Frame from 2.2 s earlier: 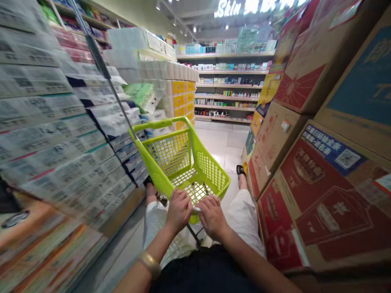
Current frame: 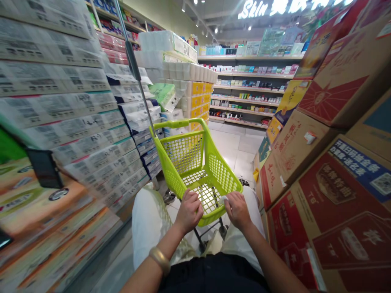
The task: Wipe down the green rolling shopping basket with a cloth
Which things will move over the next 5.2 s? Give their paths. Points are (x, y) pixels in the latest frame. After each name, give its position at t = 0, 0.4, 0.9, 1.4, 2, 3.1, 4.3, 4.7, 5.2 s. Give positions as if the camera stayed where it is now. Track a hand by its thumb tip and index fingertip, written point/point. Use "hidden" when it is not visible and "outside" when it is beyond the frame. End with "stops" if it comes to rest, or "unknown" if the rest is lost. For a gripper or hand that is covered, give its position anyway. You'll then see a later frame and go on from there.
green rolling shopping basket: (194, 167) (192, 165) (188, 164) (181, 165) (179, 169) (179, 175) stops
white cloth: (224, 199) (210, 204) (206, 203) (189, 213) (207, 196) (210, 200) (212, 206) (211, 195) (208, 185)
left hand: (201, 205)/(201, 212) (196, 201)/(197, 208) (181, 202)/(180, 211) (171, 200)/(169, 209) (199, 211)/(199, 218) (201, 223)/(197, 225) (202, 227)/(198, 229) stops
right hand: (225, 200)/(223, 204) (210, 206)/(208, 208) (207, 205)/(204, 207) (192, 220)/(188, 214) (208, 204)/(203, 193) (208, 212)/(205, 200) (211, 214)/(207, 202) (210, 201)/(205, 191) (207, 190)/(202, 183)

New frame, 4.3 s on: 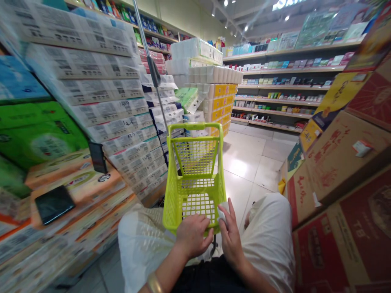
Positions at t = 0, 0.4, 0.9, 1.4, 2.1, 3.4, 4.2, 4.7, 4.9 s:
green rolling shopping basket: (195, 177) (195, 176) (194, 176) (194, 176) (194, 179) (195, 179) (201, 180) (205, 178) (206, 175)
white cloth: (223, 211) (223, 198) (221, 188) (221, 186) (220, 186) (216, 207) (218, 202) (214, 203) (212, 206)
left hand: (211, 230)/(207, 230) (211, 230)/(207, 230) (211, 229)/(206, 230) (212, 229)/(207, 230) (209, 231)/(205, 231) (205, 234)/(201, 235) (203, 238)/(196, 240) (189, 216)/(188, 219) (200, 219)/(201, 200)
right hand: (221, 219)/(218, 205) (221, 204)/(218, 194) (220, 193)/(216, 185) (220, 193)/(214, 186) (219, 192)/(214, 185) (213, 220)/(208, 218) (218, 204)/(217, 211) (212, 206)/(210, 207) (214, 209)/(208, 204)

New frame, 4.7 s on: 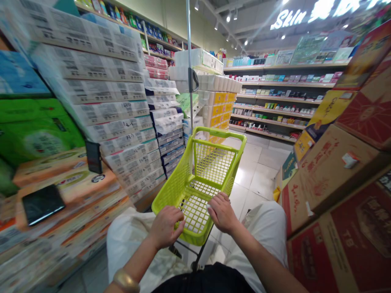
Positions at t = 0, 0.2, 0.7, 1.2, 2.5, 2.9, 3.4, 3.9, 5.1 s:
white cloth: (210, 208) (208, 211) (207, 216) (203, 222) (205, 220) (203, 223) (209, 210) (208, 202) (202, 210)
left hand: (185, 221)/(183, 224) (195, 224)/(197, 205) (204, 230)/(200, 230) (202, 230)/(197, 232) (199, 232)/(195, 236) (201, 232)/(197, 234) (200, 232)/(196, 235) (196, 228)/(191, 232) (196, 226)/(191, 229)
right hand: (208, 211)/(206, 212) (210, 215)/(204, 210) (208, 222)/(198, 217) (209, 226)/(197, 219) (209, 224)/(201, 219) (207, 228)/(198, 219) (211, 216)/(203, 208) (211, 207)/(204, 201) (204, 215)/(197, 210)

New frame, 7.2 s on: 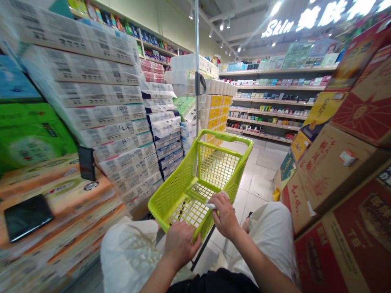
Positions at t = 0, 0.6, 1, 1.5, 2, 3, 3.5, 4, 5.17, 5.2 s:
white cloth: (212, 205) (210, 209) (212, 206) (208, 209) (205, 215) (200, 224) stops
right hand: (214, 211)/(207, 206) (214, 217)/(205, 211) (214, 212)/(206, 206) (212, 215)/(203, 209) (209, 220)/(200, 214) (205, 229)/(195, 223) stops

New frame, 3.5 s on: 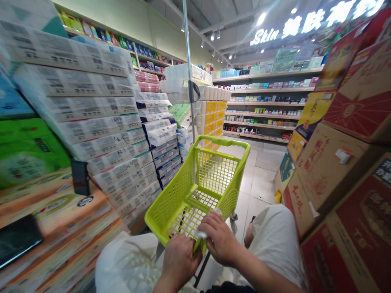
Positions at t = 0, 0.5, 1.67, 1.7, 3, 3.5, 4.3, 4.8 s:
green rolling shopping basket: (199, 191) (199, 192) (198, 192) (197, 192) (195, 198) (194, 199) stops
white cloth: (202, 234) (201, 234) (202, 233) (203, 232) (202, 220) (202, 220) (213, 205) (214, 200)
left hand: (197, 245)/(195, 252) (198, 246)/(195, 252) (194, 247)/(193, 253) (194, 248)/(193, 253) (198, 236)/(198, 233) (194, 235)/(197, 235) (195, 231)/(197, 233) (194, 229)/(195, 232)
right hand: (209, 237)/(198, 232) (206, 238)/(197, 233) (208, 235)/(199, 230) (208, 237)/(198, 232) (209, 224)/(200, 217) (208, 225)/(199, 218) (217, 210)/(208, 204) (217, 206)/(209, 199)

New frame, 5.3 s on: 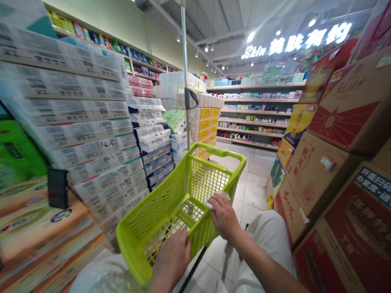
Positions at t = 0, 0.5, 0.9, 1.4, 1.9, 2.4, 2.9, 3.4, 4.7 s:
white cloth: (210, 204) (214, 199) (197, 216) (198, 219) (198, 218) (194, 224) (193, 227) (192, 230) (199, 227)
left hand: (186, 240)/(188, 244) (185, 239)/(187, 242) (185, 238)/(187, 240) (185, 238)/(187, 240) (186, 238)/(188, 240) (186, 239)/(187, 242) (185, 243)/(185, 245) (182, 246)/(183, 249) (185, 252)/(186, 255)
right hand: (213, 210)/(205, 204) (217, 205)/(209, 199) (204, 222)/(196, 215) (203, 224)/(194, 217) (203, 224)/(194, 216) (200, 229)/(191, 222) (198, 233)/(190, 225) (196, 236)/(187, 229) (202, 231)/(196, 229)

